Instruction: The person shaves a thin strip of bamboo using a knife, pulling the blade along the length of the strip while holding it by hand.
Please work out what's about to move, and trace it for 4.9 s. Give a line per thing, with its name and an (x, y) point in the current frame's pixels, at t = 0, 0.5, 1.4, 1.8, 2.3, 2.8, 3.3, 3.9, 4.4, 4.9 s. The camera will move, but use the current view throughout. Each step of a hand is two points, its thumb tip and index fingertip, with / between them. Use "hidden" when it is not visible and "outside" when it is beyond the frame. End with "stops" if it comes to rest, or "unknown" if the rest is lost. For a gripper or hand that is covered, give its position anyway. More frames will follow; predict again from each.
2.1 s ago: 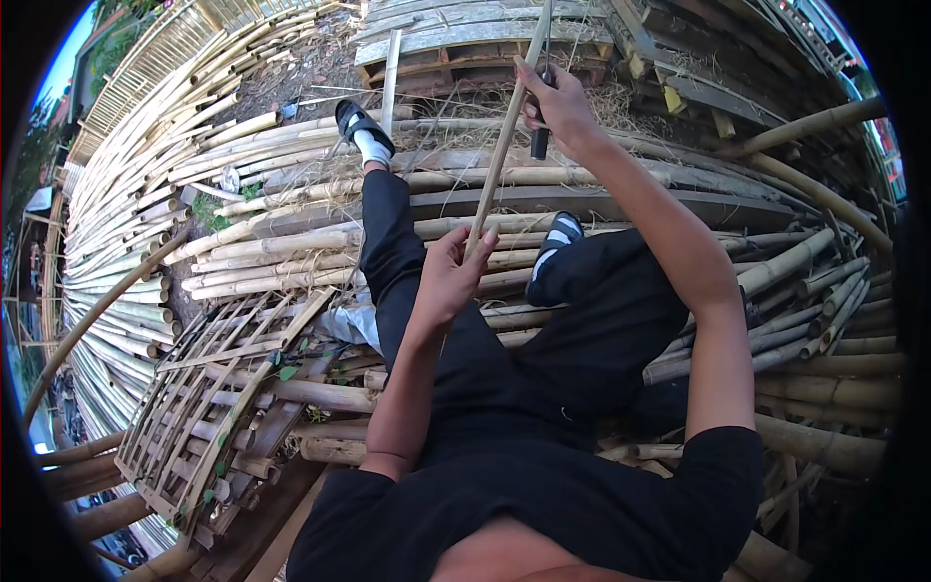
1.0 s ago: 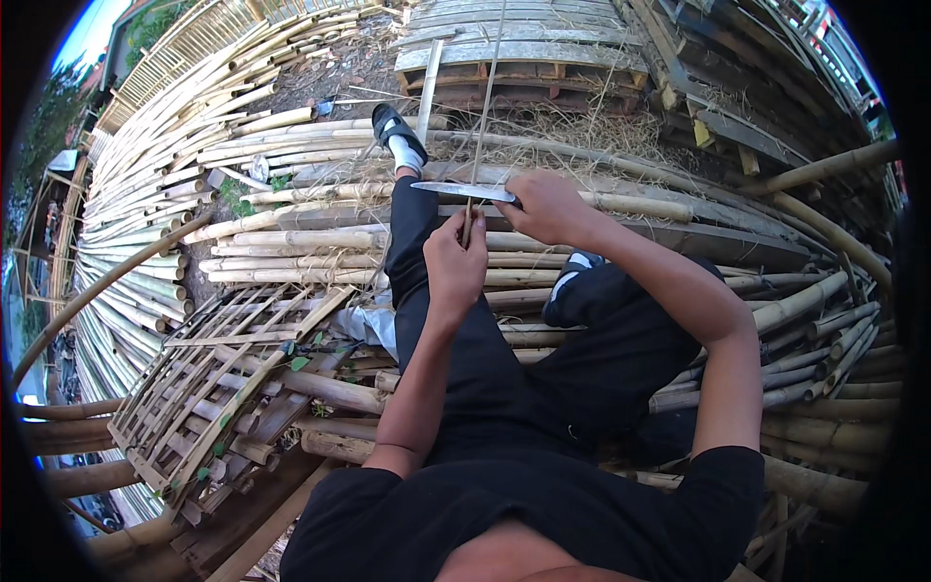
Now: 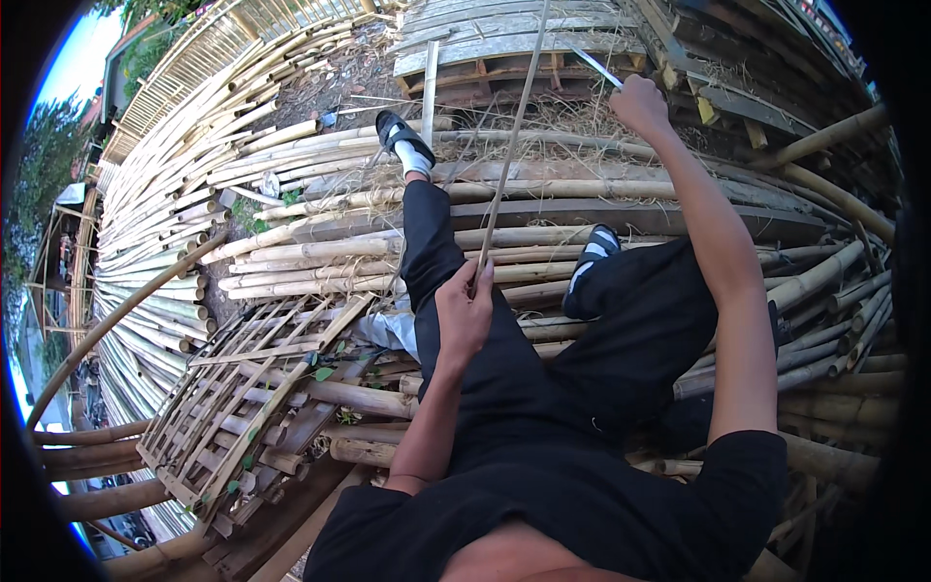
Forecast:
long thin bamboo strip: (515, 134) (485, 103) (485, 123) (504, 118) (487, 125) (511, 131) (482, 191) (482, 106) (502, 167) (506, 204)
knife with black handle: (611, 79) (490, 207) (543, 138) (498, 186) (507, 175) (539, 120) (609, 105) (616, 114) (610, 118) (606, 125)
left hand: (489, 266)/(491, 269) (478, 226)/(485, 221) (467, 256)/(462, 246) (477, 241)/(475, 237) (460, 261)/(454, 248) (473, 270)/(472, 258) (475, 278)/(484, 276) (491, 189)/(501, 196) (498, 230)/(511, 242) (503, 249)/(516, 257)
right hand: (613, 96)/(622, 96) (515, 213)/(523, 206) (558, 154)/(568, 154) (523, 197)/(526, 193) (533, 187)/(537, 181) (561, 137)/(564, 136) (612, 124)/(628, 125) (617, 133)/(629, 129) (613, 136)/(625, 133) (611, 142)/(620, 132)

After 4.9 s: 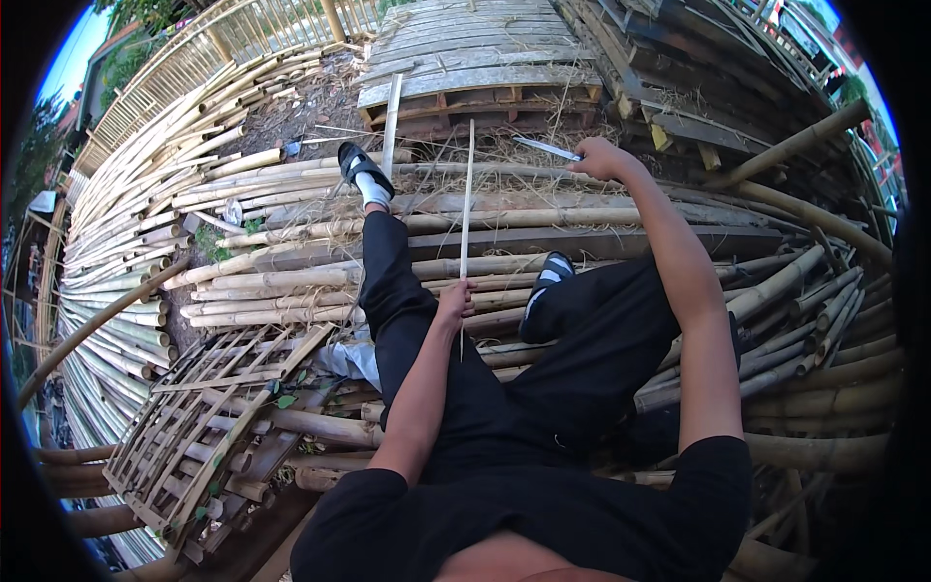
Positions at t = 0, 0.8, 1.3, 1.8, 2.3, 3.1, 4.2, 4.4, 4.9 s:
long thin bamboo strip: (465, 233) (455, 214) (457, 171) (506, 147) (485, 123) (452, 112) (458, 111) (454, 105) (461, 112)
knife with black handle: (564, 154) (531, 165) (500, 162) (532, 112) (506, 138) (465, 171) (456, 202) (454, 202) (488, 133)
left hand: (462, 276)/(475, 285) (453, 256)/(469, 264) (448, 239)/(470, 248) (470, 246)/(487, 261) (476, 222)/(454, 211) (451, 204)/(453, 218) (430, 209)/(445, 219) (430, 207)/(444, 217) (424, 228)/(436, 241)
right hand: (568, 171)/(577, 161) (535, 177)/(544, 169) (503, 176)/(512, 167) (512, 121)/(517, 138) (479, 142)/(478, 153) (455, 184)/(468, 194) (475, 213)/(485, 213) (472, 210)/(482, 211) (503, 149)/(507, 150)

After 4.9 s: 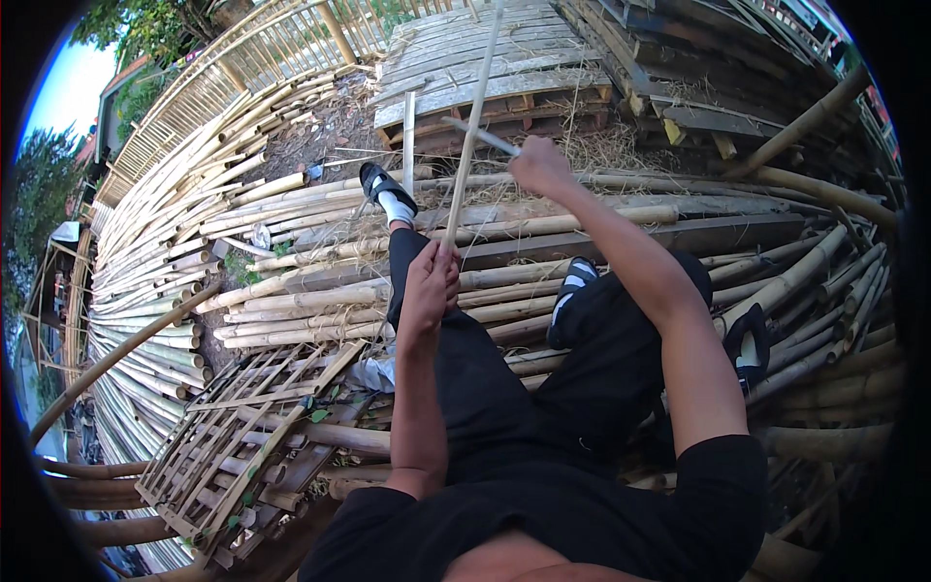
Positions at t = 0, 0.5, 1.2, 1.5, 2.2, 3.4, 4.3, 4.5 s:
long thin bamboo strip: (473, 128) (461, 163) (470, 126) (460, 153) (478, 148) (422, 181) (463, 224) (466, 229)
knife with black handle: (503, 145) (522, 160) (477, 223) (484, 185) (464, 250) (588, 138) (492, 321) (486, 322)
left hand: (446, 243)/(459, 255) (438, 286)/(448, 292) (450, 252)/(455, 263) (448, 272)/(456, 289) (445, 279)/(447, 281) (406, 334)/(410, 337) (449, 351)/(452, 357) (450, 353)/(454, 360)
right hand: (519, 160)/(524, 161) (528, 178)/(550, 182) (491, 221)/(503, 218) (506, 189)/(513, 185) (488, 256)/(498, 251) (587, 162)/(597, 162) (483, 337)/(500, 349) (479, 343)/(493, 356)

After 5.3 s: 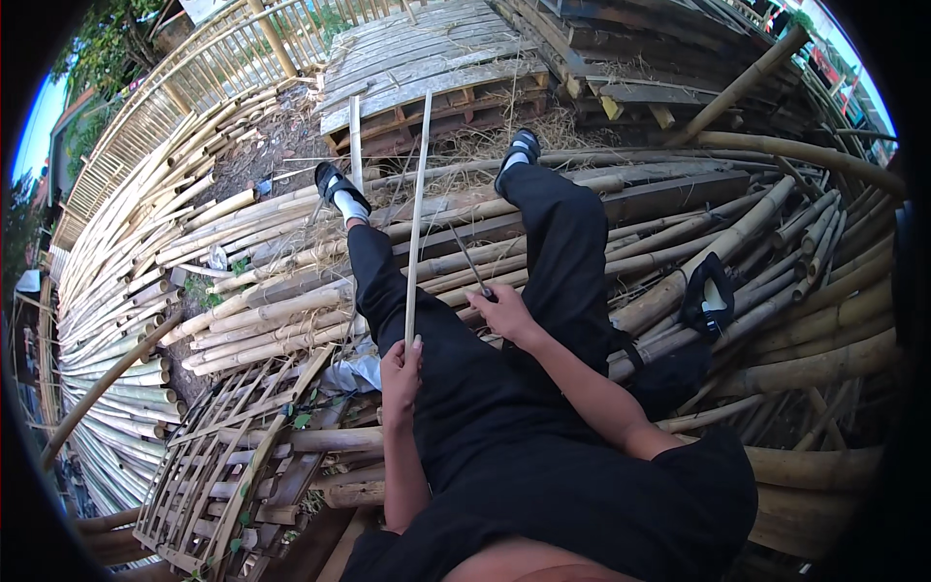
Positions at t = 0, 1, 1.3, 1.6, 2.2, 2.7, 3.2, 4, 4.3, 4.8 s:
long thin bamboo strip: (416, 221) (349, 231) (332, 234) (337, 237) (387, 229) (390, 220) (399, 206) (406, 189) (395, 196) (436, 181)
knife with black handle: (480, 282) (380, 303) (366, 293) (373, 313) (411, 317) (415, 311) (423, 303) (452, 284) (482, 203) (458, 132)
left hand: (419, 342)/(422, 350) (401, 324)/(379, 326) (388, 326)/(367, 329) (393, 339)/(372, 343) (428, 340)/(407, 346) (430, 339)/(410, 341) (437, 332)/(416, 336) (447, 324)/(430, 330) (430, 329)/(425, 342) (445, 337)/(446, 349)
right hand: (468, 297)/(478, 311) (545, 184)/(562, 161) (453, 360)/(459, 358) (547, 133)/(551, 122) (486, 223)/(497, 219) (561, 179)/(570, 181) (510, 219)/(516, 218) (441, 291)/(434, 313) (472, 220)/(467, 236) (437, 161)/(445, 172)

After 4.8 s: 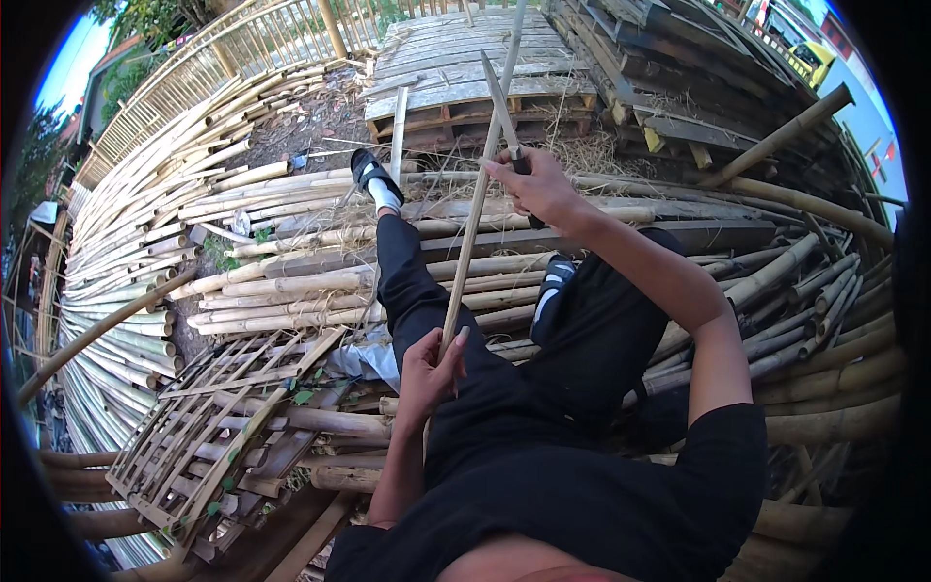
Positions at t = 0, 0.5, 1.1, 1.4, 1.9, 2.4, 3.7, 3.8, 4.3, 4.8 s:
long thin bamboo strip: (482, 183) (474, 142) (467, 140) (465, 145) (471, 140) (440, 178) (478, 150) (476, 149) (457, 155) (460, 159)
knife with black handle: (511, 140) (482, 140) (473, 218) (468, 225) (472, 219) (561, 109) (490, 186) (493, 181) (460, 235) (455, 247)
left hand: (464, 337)/(462, 349) (456, 246)/(465, 262) (473, 235)/(459, 248) (467, 246)/(454, 253) (462, 251)/(455, 249) (443, 314)/(431, 319) (455, 248)/(463, 260) (455, 243)/(465, 255) (456, 249)/(455, 256) (461, 265)/(451, 266)
right hand: (486, 164)/(492, 176) (478, 175)/(488, 181) (486, 228)/(496, 224) (479, 235)/(493, 230) (491, 214)/(493, 211) (561, 123)/(570, 136) (475, 189)/(487, 215) (484, 190)/(497, 212) (467, 243)/(485, 243) (467, 241)/(478, 244)

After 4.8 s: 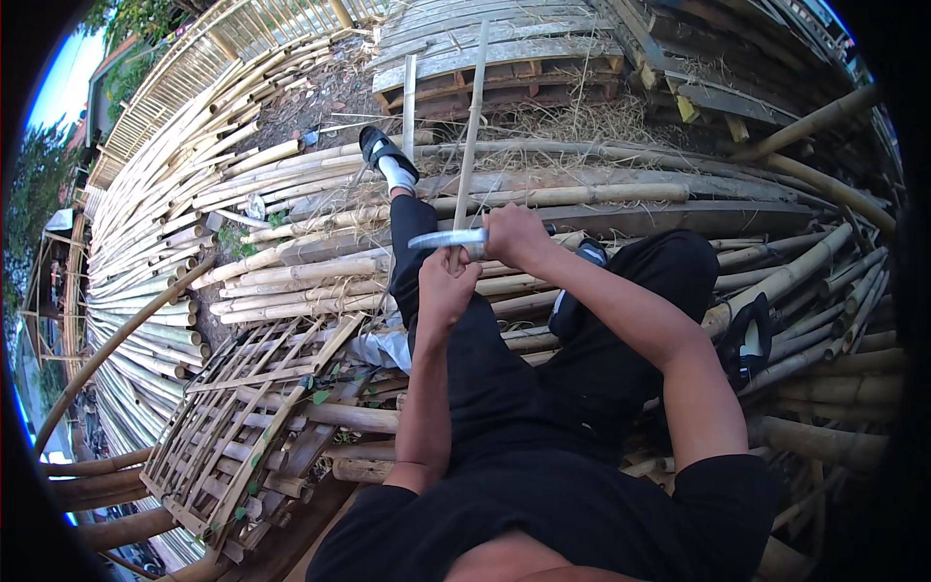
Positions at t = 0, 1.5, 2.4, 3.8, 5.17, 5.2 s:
long thin bamboo strip: (471, 143) (409, 195) (455, 230) (468, 190) (492, 221) (493, 221)
knife with black handle: (471, 237) (547, 128) (528, 140) (493, 125) (558, 111) (559, 110)
left hand: (476, 263)/(465, 264) (404, 297)/(408, 311) (428, 309)/(428, 325) (466, 270)/(474, 268) (483, 312)/(475, 305) (481, 309)/(482, 315)
right hand: (484, 232)/(496, 233) (544, 149)/(553, 155) (535, 157)/(543, 157) (481, 147)/(492, 161) (530, 108)/(539, 128) (530, 108)/(540, 128)

